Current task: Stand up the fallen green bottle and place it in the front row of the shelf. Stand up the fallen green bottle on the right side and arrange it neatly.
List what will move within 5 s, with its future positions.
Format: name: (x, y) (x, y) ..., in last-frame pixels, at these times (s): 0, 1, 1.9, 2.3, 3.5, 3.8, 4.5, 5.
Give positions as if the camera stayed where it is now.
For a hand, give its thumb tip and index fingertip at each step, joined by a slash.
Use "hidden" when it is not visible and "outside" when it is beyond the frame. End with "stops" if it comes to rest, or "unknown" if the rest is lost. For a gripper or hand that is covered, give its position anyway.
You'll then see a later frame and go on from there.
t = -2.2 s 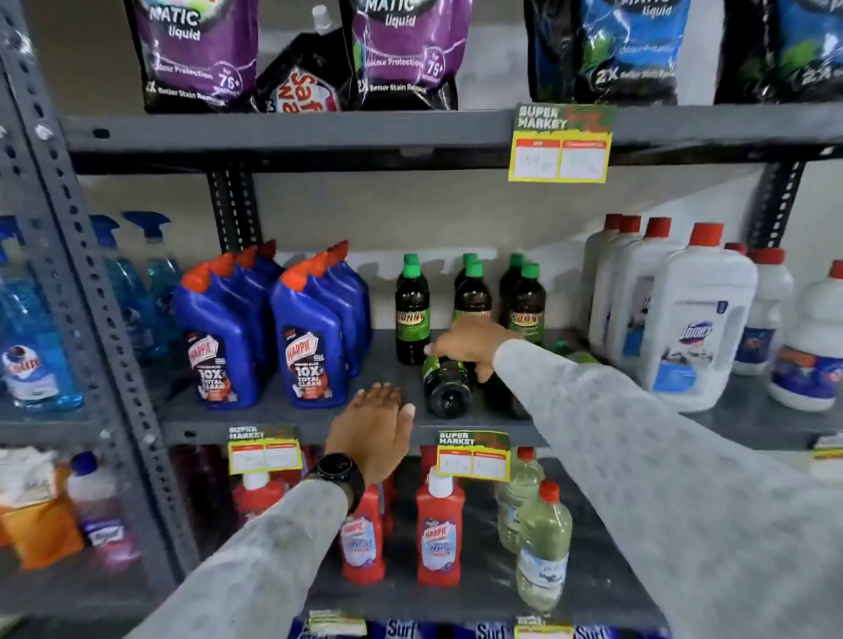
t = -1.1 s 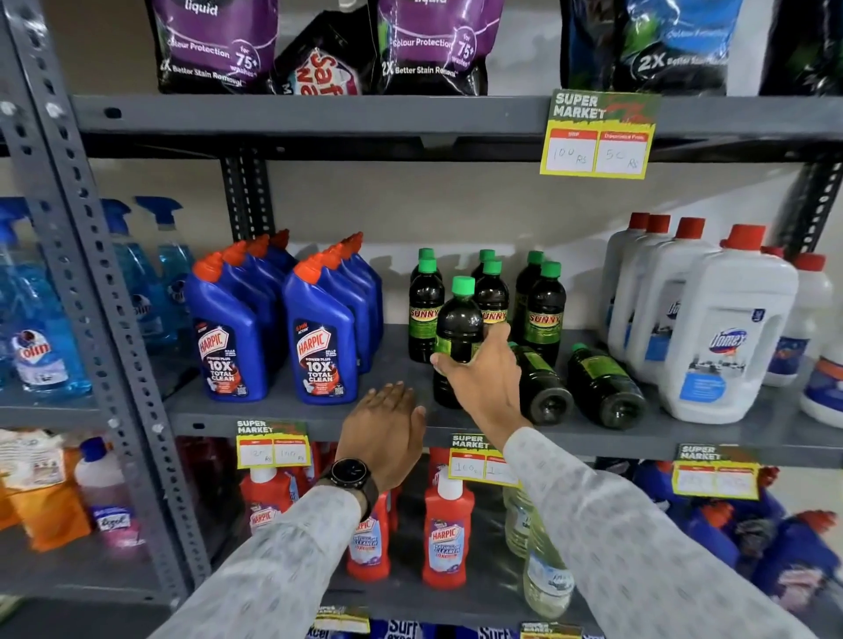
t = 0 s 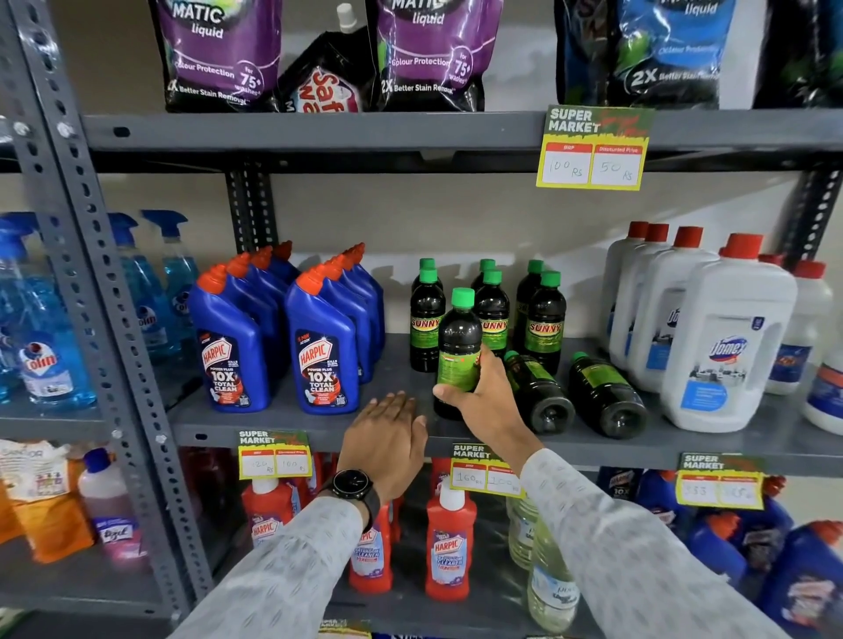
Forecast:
dark Sunny bottle with green cap: (536, 391) (536, 391) (542, 393) (545, 382) (532, 357) (532, 357) (525, 356) (522, 356)
right hand: (433, 391)/(459, 346) (438, 395)/(465, 354) (515, 376)/(538, 371) (518, 368)/(542, 362) (508, 386)/(537, 355) (516, 394)/(533, 353) (499, 396)/(537, 354) (494, 396)/(538, 358)

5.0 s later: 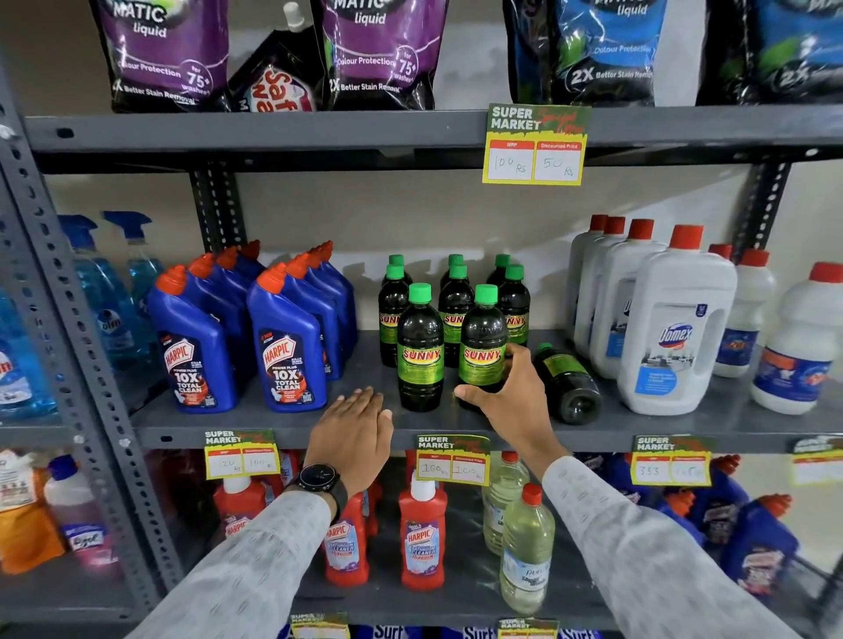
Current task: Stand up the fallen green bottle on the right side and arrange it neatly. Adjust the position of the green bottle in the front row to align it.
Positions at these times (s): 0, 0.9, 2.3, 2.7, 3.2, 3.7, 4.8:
dark Sunny bottle with green cap: (420, 349) (420, 349) (420, 349) (420, 349) (420, 349) (420, 346) (388, 348)
dark Sunny bottle with green cap: (482, 348) (482, 350) (482, 350) (482, 350) (482, 350) (482, 346) (460, 350)
dark Sunny bottle with green cap: (566, 383) (562, 362) (543, 350) stops
left hand: (384, 411)/(377, 396) (386, 412)/(377, 396) (385, 411)/(377, 398) (385, 410)/(377, 396) (388, 400)/(376, 380) (439, 391)/(401, 352) (407, 396)/(372, 348)
right hand: (456, 387)/(499, 349) (537, 348)/(563, 358) (521, 384)/(558, 344) (518, 387)/(560, 347) (528, 379)/(570, 345) (458, 392)/(495, 364) (439, 392)/(473, 363)

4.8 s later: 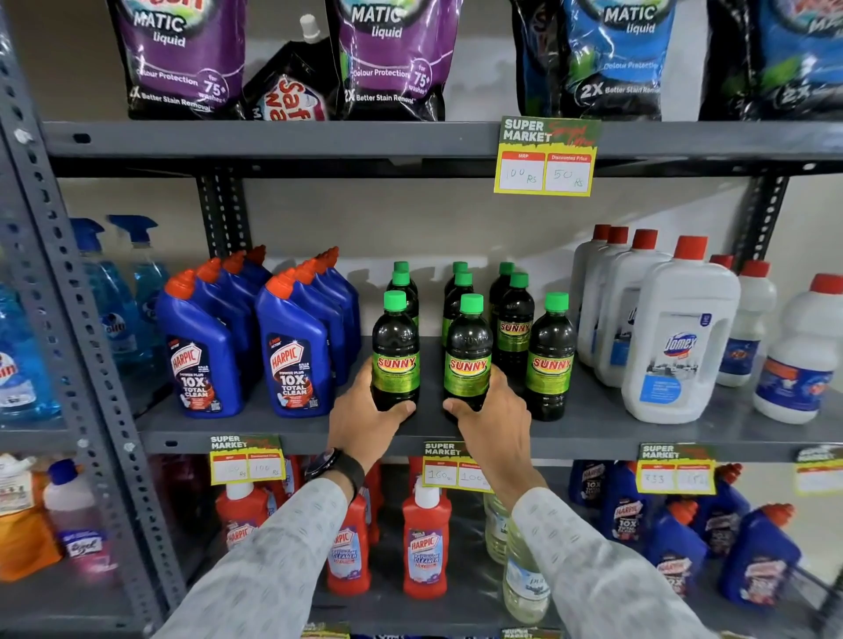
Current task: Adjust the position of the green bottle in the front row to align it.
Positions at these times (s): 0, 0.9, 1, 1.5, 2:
left hand: (414, 403)/(380, 354) (420, 404)/(410, 373) (455, 403)/(424, 370) (487, 406)/(454, 356) (487, 409)/(453, 354)
right hand: (446, 398)/(480, 370) (521, 374)/(551, 343) (564, 374)/(593, 346) (528, 403)/(555, 369) (527, 403)/(551, 368)

